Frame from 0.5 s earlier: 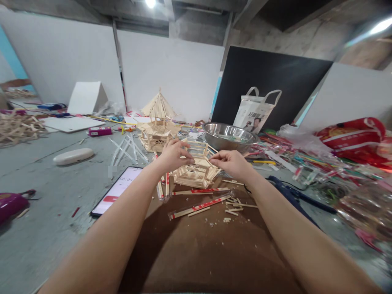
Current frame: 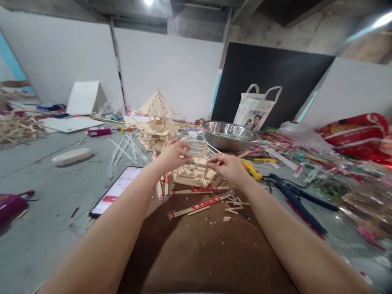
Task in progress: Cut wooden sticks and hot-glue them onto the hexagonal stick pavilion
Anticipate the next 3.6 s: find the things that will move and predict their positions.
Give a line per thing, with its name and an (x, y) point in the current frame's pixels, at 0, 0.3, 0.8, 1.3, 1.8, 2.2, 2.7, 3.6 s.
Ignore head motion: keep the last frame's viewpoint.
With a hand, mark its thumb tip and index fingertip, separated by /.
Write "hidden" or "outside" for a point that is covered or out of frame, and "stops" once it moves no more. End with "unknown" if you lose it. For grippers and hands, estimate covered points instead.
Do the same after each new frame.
left hand: (194, 161)/(191, 161) (194, 161)/(192, 161) (191, 156)/(190, 157) (176, 145)/(175, 148) (172, 144)/(170, 146) (162, 138)/(165, 141) (171, 171)/(172, 163) (168, 164)/(162, 160)
right hand: (209, 164)/(206, 165) (208, 164)/(205, 165) (208, 164)/(206, 166) (208, 163)/(206, 165) (211, 161)/(208, 159) (221, 156)/(218, 158) (220, 163)/(219, 155) (225, 162)/(221, 168)

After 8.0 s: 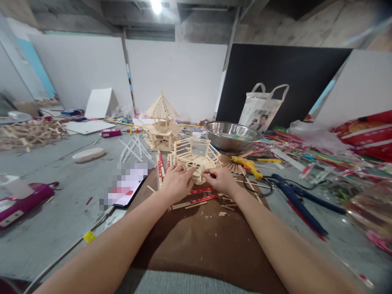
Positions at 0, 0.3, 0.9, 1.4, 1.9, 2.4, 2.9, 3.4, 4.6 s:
right hand: (204, 176)/(203, 178) (204, 175)/(202, 176) (202, 175)/(202, 176) (202, 175)/(202, 176) (202, 176)/(202, 176) (202, 175)/(202, 176) (218, 163)/(219, 170) (250, 167)/(255, 170) (253, 182)/(249, 180)

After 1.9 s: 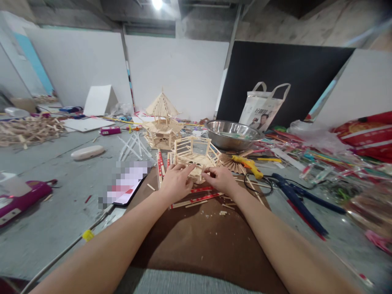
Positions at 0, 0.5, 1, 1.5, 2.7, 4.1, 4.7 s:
yellow hot glue gun: (248, 164) (248, 164) (248, 164) (246, 162) (252, 171) (216, 185) (215, 187)
right hand: (203, 175)/(202, 175) (203, 174)/(202, 175) (219, 162)/(220, 169) (250, 167)/(255, 169) (254, 181)/(251, 179) (220, 194)/(220, 178) (221, 196)/(219, 178)

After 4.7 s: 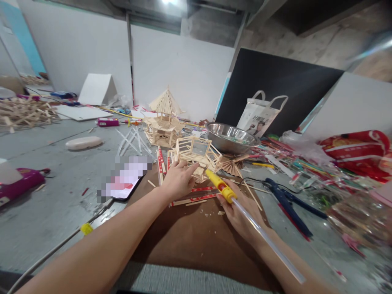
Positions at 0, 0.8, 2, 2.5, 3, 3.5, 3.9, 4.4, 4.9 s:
yellow hot glue gun: (221, 187) (219, 187) (256, 160) (242, 161) (236, 164) (236, 163) (240, 166) stops
left hand: (191, 177)/(198, 164) (191, 177)/(198, 164) (168, 155)/(171, 151) (168, 158)/(168, 155) unknown
right hand: (223, 196)/(222, 179) (223, 196)/(221, 177) (249, 164)/(249, 165) (241, 156)/(239, 158) (236, 162)/(241, 164) (239, 168)/(240, 172) (234, 173)/(234, 176) (229, 182)/(225, 182) (242, 200)/(239, 201)

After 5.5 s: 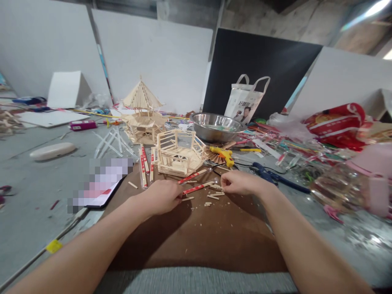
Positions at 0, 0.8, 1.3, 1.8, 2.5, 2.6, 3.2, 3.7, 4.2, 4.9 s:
long wooden stick: hidden (212, 187) (212, 188) (208, 181) (205, 182) (209, 183) (202, 182) (194, 177) (190, 163) (174, 149)
short wooden stick: (184, 200) (187, 200) (187, 198) (188, 182) (190, 185) (190, 185) (188, 197) stops
left hand: (178, 197)/(177, 200) (180, 196)/(179, 198) (181, 197)/(179, 196) (183, 185)/(190, 183) (190, 193)/(188, 195) (190, 194)/(189, 195) (187, 192)/(182, 196) (184, 173)/(179, 182) (173, 160)/(172, 164) (152, 156)/(154, 150)
right hand: (228, 189)/(226, 191) (225, 190)/(222, 192) (224, 191)/(221, 191) (216, 187)/(214, 189) (209, 187)/(207, 188) (210, 187)/(208, 187) (207, 184)/(204, 186) (202, 178)/(198, 179) (207, 167)/(205, 167) (192, 152)/(191, 151)

